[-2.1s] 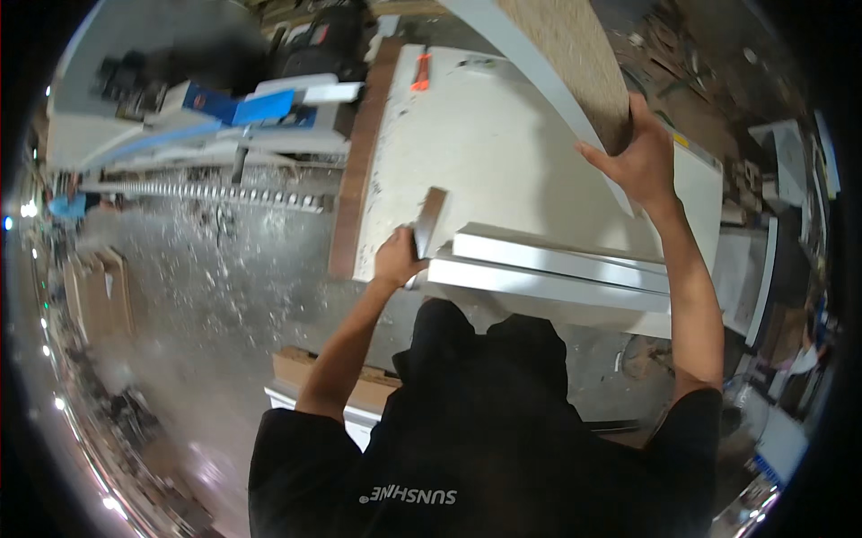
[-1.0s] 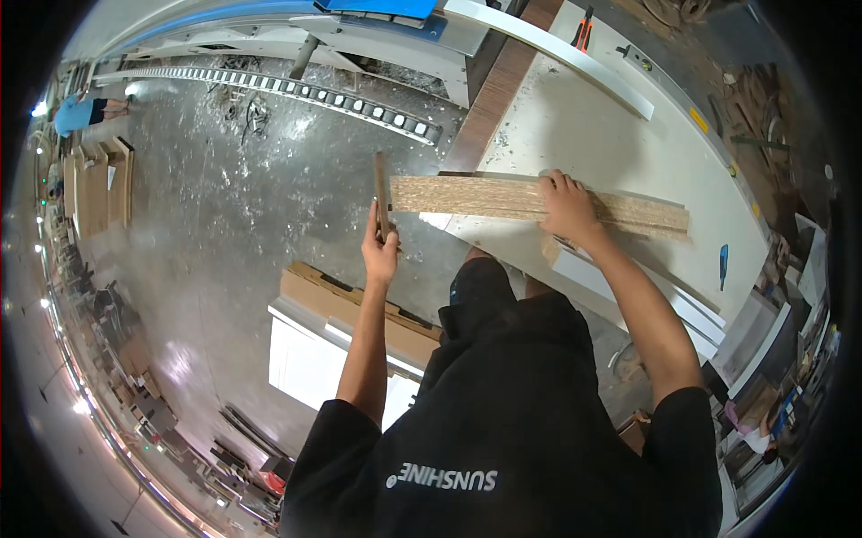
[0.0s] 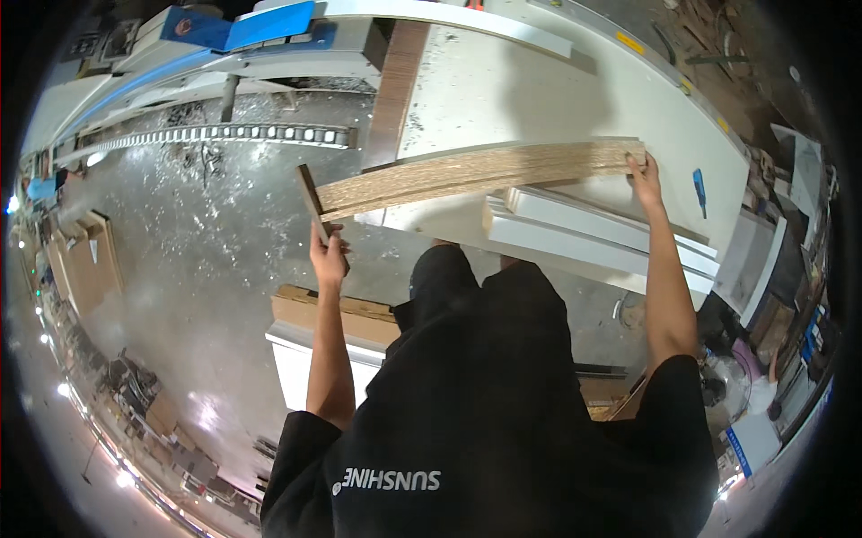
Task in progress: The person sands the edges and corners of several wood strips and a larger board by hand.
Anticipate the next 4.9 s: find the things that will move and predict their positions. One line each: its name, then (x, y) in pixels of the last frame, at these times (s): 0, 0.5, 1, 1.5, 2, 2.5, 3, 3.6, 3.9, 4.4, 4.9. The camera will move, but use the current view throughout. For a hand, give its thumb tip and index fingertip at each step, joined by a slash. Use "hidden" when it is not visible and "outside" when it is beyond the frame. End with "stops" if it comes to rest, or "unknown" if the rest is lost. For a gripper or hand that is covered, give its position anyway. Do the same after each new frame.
bundle of white-faced chipboard strips: (485, 167) (479, 152) (481, 151) (485, 157) (489, 156) (489, 158) (487, 160) (492, 160) (496, 148) stops
brown sanding block: (315, 208) (314, 202) (316, 205) (323, 199) (329, 197) (328, 199) (325, 200) (335, 151) (456, 112) (471, 120) (467, 123)
blue utility knife: (700, 191) (700, 191) (700, 191) (700, 191) (700, 191) (700, 191) (700, 191) (700, 191) (700, 191) (691, 184) (492, 262)
left hand: (335, 232)/(328, 218) (337, 219)/(325, 207) (335, 222)/(329, 211) (339, 225)/(326, 210) (344, 226)/(328, 208) (344, 229)/(328, 209) (342, 229)/(326, 210) (345, 182)/(327, 156) (453, 133)/(453, 96) (458, 141)/(442, 126) (465, 204)/(515, 207)
right hand: (626, 156)/(636, 149) (619, 149)/(646, 137) (559, 173)/(535, 117) (563, 169)/(546, 125) (559, 168)/(543, 126) (558, 169)/(547, 130) (556, 169)/(547, 130) (571, 173)/(583, 127) (643, 188)/(660, 173) (689, 195)/(698, 181) (513, 261)/(492, 252)

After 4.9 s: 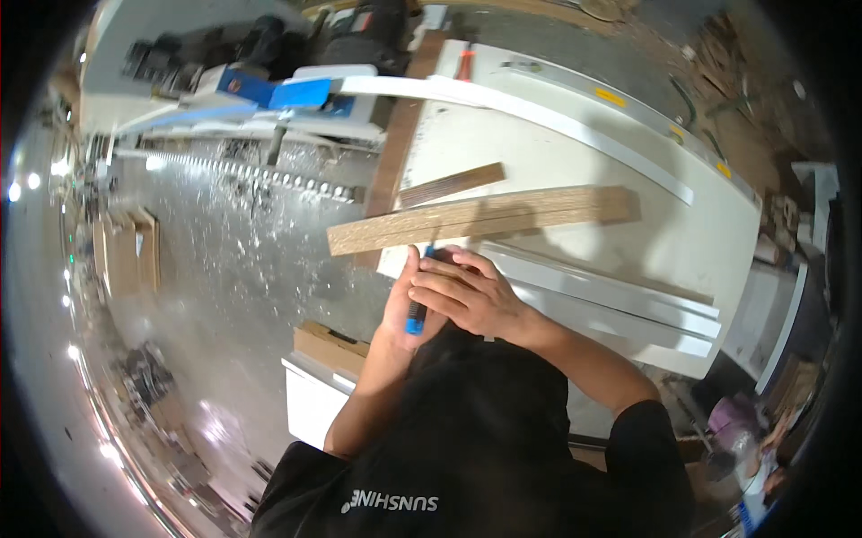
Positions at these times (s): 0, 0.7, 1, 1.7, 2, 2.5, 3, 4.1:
bundle of white-faced chipboard strips: (485, 215) (504, 218) (516, 219) (522, 225) stops
blue utility knife: (420, 296) (346, 280) (360, 274) (362, 266) (361, 263) (354, 264) (351, 250) (355, 233)
left hand: (407, 248)/(449, 252) (346, 286)/(355, 277) (363, 278)/(371, 267) (362, 270)/(377, 262) (363, 267)/(375, 258) (356, 268)/(371, 258) (356, 254)/(367, 243) (361, 233)/(373, 225)
right hand: (441, 298)/(416, 286) (367, 256)/(360, 224) (368, 258)/(360, 225) (377, 259)/(361, 224) stops

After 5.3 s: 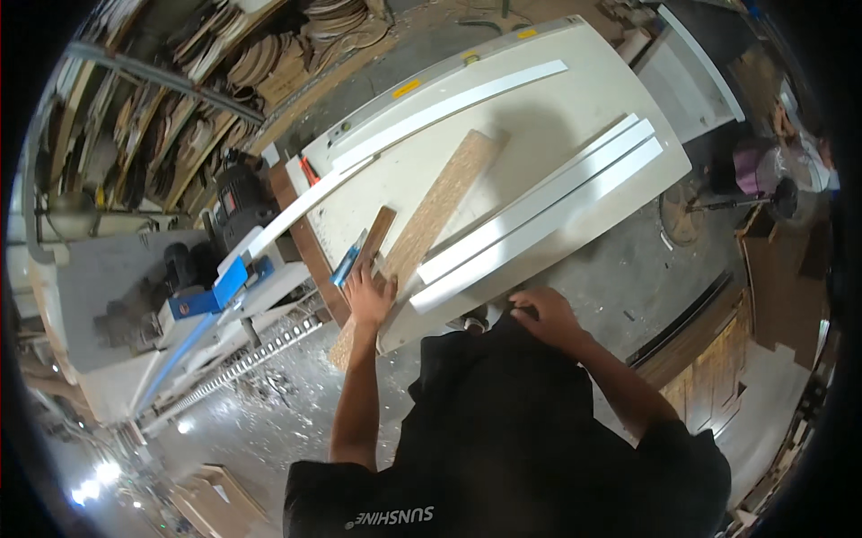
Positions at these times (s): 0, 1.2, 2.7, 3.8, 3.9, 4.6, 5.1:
bundle of white-faced chipboard strips: (420, 231) (422, 199) (571, 234) (579, 227) stops
stack of white-faced chipboard strips: (541, 219) (541, 219) (541, 219) (545, 211) (541, 211) (535, 238) (531, 241)
left hand: (395, 277)/(365, 258) (377, 308)/(367, 274) (434, 321)/(429, 315) (404, 301)/(409, 313) (407, 302)/(410, 314) (404, 325)/(393, 322) (401, 324)/(395, 324)
right hand: (514, 319)/(513, 306) (496, 274)/(499, 246) (585, 219)/(571, 227) (625, 137)/(631, 143) (624, 138)/(631, 141) (642, 145)/(644, 141) (642, 150)/(641, 149)

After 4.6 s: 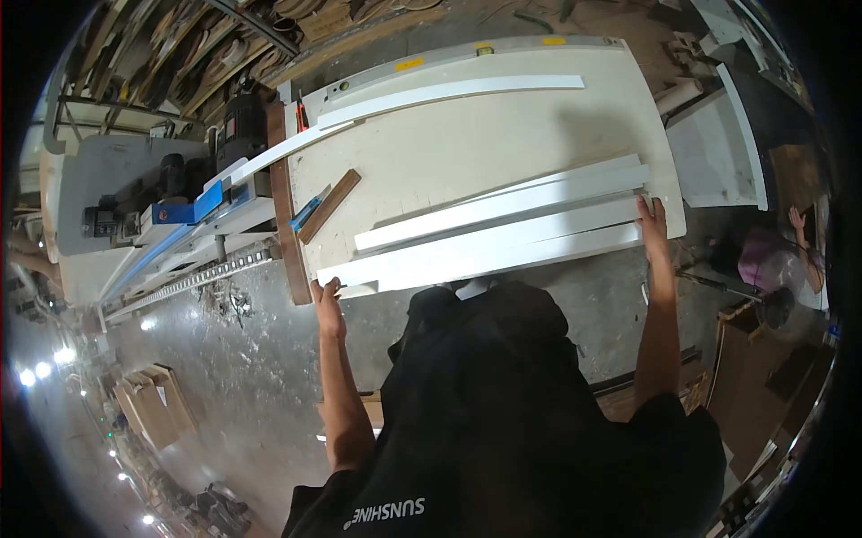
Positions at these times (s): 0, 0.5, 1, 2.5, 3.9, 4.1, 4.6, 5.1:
stack of white-faced chipboard strips: (485, 246) (481, 247) (488, 237) (478, 267) (505, 274) (505, 273) (504, 265) (498, 267)
left hand: (336, 281)/(331, 274) (336, 279)/(333, 277) (323, 265)/(318, 248) (259, 291)/(270, 270) (359, 313)/(355, 290) (359, 305)/(356, 290) (366, 289)/(361, 283) (369, 295)/(344, 274)
right hand: (640, 197)/(647, 195) (637, 202)/(640, 201) (653, 198)/(652, 194) (657, 228)/(653, 222) (643, 238)/(639, 238) (642, 232)/(635, 233) (623, 241)/(641, 227) (594, 262)/(584, 232)

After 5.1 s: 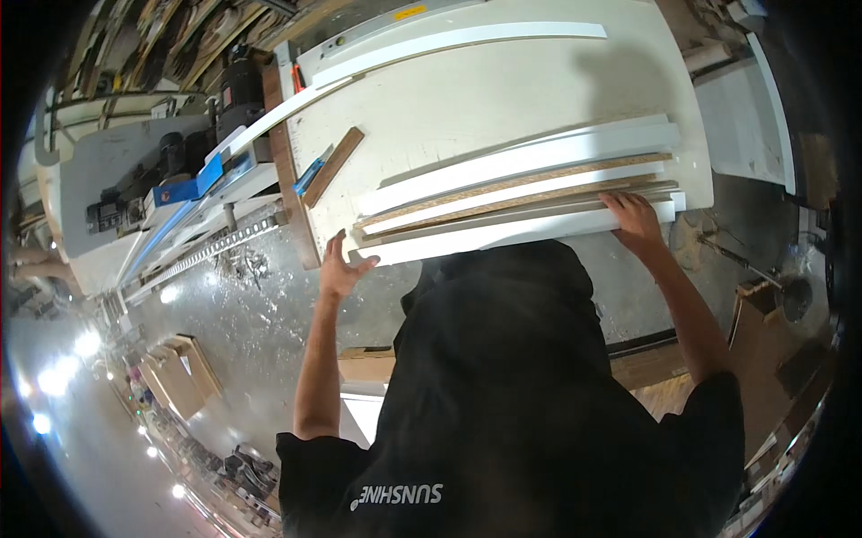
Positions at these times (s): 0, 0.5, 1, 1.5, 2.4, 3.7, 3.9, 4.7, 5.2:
stack of white-faced chipboard strips: (512, 229) (515, 225) (531, 223) stops
pair of white-faced chipboard strips: (512, 188) (512, 188) (512, 188) (512, 188) (518, 187) (521, 195) (517, 195) (509, 187) (499, 217)
left hand: (375, 260)/(350, 238) (399, 259)/(398, 231) (393, 264)/(389, 231) (356, 254)/(354, 250) (355, 236)/(356, 235) (358, 250)/(354, 241) (359, 248)/(353, 238) (367, 233)/(353, 218) (333, 253)/(337, 259)
right hand: (615, 226)/(605, 193) (620, 221)/(607, 194) (611, 220)/(601, 195) (665, 199)/(679, 183) (676, 173)/(680, 168) (659, 181)/(671, 181) (660, 179)/(675, 174) (667, 169)/(672, 149) (686, 180)/(687, 176)

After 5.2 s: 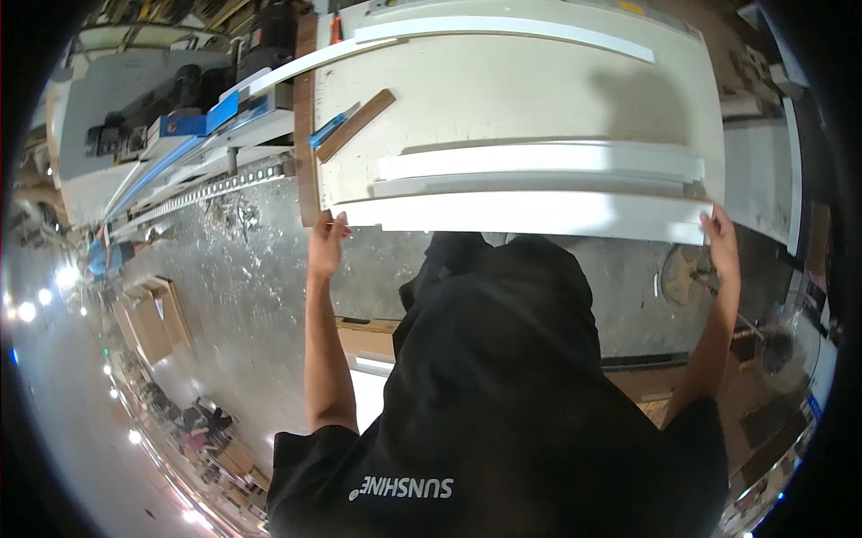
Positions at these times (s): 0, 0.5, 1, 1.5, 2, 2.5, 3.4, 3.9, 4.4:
pair of white-faced chipboard strips: (523, 210) (535, 229) (538, 228) (545, 241) stops
stack of white-faced chipboard strips: (539, 160) (539, 160) (539, 160) (541, 168) (539, 171) (528, 145) (530, 154) (528, 151) (531, 158)
left hand: (341, 215)/(343, 222) (377, 224)/(374, 235) (382, 221)/(384, 225) (371, 181)/(365, 176) (393, 176)/(391, 184) (369, 145)/(371, 148) (404, 155)/(405, 132) (407, 157)/(408, 124) (386, 142)/(383, 148)
right hand: (701, 214)/(702, 211) (697, 238)/(703, 231) (702, 237)/(703, 233) (708, 171)/(708, 171) (683, 151)/(685, 158) (669, 133)/(681, 148) (654, 172)/(646, 140) (651, 170)/(644, 133) (682, 158)/(682, 168)

